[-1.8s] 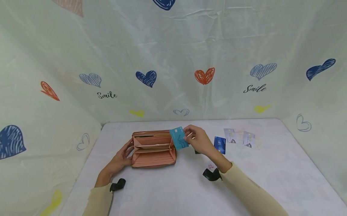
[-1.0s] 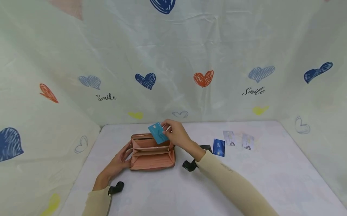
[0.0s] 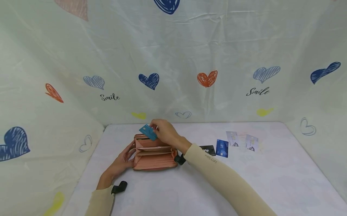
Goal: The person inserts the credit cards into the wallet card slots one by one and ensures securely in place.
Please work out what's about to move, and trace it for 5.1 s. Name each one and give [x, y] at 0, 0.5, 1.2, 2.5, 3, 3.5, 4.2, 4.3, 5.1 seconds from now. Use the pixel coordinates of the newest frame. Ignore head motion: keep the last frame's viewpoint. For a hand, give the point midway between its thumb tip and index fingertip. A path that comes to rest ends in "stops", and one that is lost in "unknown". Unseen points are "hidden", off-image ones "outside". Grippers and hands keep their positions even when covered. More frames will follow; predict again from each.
teal credit card: [148, 133] [147, 135] [145, 137] stops
right hand: [149, 130] [146, 132] [143, 134] [141, 135] [139, 137] [139, 138] [138, 137] [138, 137] [141, 139]

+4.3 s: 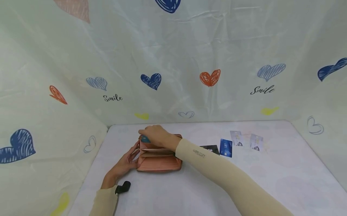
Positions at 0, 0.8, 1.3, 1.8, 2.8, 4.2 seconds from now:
right hand: [141, 137] [144, 139] [144, 140] [144, 141] stops

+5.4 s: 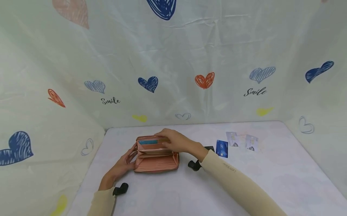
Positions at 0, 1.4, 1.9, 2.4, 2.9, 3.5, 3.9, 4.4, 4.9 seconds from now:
right hand: [155, 141] [234, 142] [249, 143] [256, 144] [255, 144] [252, 144] [253, 144] [254, 144] [256, 145]

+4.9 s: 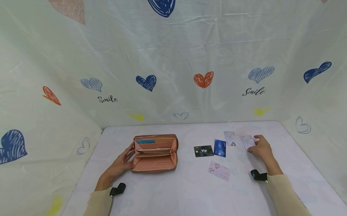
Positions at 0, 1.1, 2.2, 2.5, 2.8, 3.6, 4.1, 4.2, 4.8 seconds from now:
pale lavender credit card: [248, 142] [239, 139] [199, 134] [188, 133] [179, 133] [166, 133] [165, 135] [165, 136] [164, 139]
right hand: [254, 145] [244, 140] [202, 133] [192, 132] [183, 131] [169, 132] [167, 133] [166, 133] [164, 137]

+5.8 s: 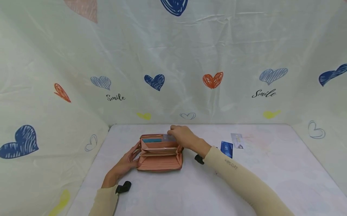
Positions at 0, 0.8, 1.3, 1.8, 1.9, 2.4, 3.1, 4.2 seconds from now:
right hand: [170, 137] [167, 139] [169, 140] [171, 143] [172, 144] [186, 143] [208, 149] [212, 152]

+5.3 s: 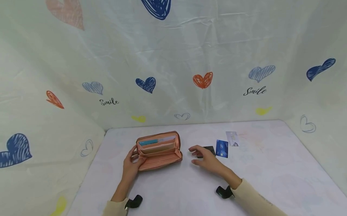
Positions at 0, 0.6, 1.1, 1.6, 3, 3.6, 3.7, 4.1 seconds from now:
pink zip wallet: [159, 151] [160, 151] [160, 152] [159, 152] [163, 157] stops
left hand: [138, 152] [140, 154] [133, 147] [136, 149] [142, 160] [145, 159] [145, 159] [147, 162]
right hand: [189, 157] [179, 155] [179, 155] [180, 150] [176, 162] [173, 167] [173, 168] [176, 164]

